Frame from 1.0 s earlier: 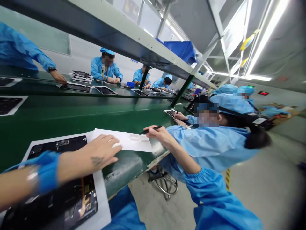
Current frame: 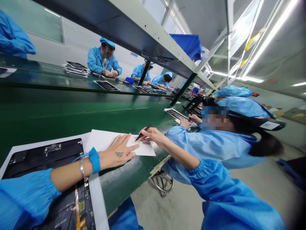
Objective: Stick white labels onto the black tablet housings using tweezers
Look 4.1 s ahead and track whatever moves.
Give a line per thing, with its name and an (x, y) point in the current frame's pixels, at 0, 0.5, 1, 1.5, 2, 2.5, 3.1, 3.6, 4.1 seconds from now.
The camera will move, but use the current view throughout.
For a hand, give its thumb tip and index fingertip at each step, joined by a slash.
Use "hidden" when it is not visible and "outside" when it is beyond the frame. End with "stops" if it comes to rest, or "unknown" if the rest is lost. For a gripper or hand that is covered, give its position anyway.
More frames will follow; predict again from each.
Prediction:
black tweezers: (143, 133) (147, 127) (93, 129) (88, 131) (88, 131) (88, 131) (91, 131) (81, 136) (80, 138)
small white label: hidden (136, 133) (77, 144) (74, 146) (75, 145) (75, 145) (76, 145) (72, 146) (70, 146)
left hand: (134, 154)/(139, 147) (132, 153)/(137, 140) (50, 148)/(51, 151) (51, 154)/(69, 150) (53, 153)/(68, 151) (53, 153)/(68, 151) (50, 153)/(72, 148) (52, 152)/(69, 149) (52, 152)/(69, 148)
right hand: (140, 131)/(141, 135) (147, 123)/(145, 130) (88, 124)/(91, 130) (81, 129)/(87, 137) (82, 129)/(88, 138) (81, 129)/(87, 138) (82, 129)/(86, 137) (72, 137)/(74, 143) (71, 140)/(71, 145)

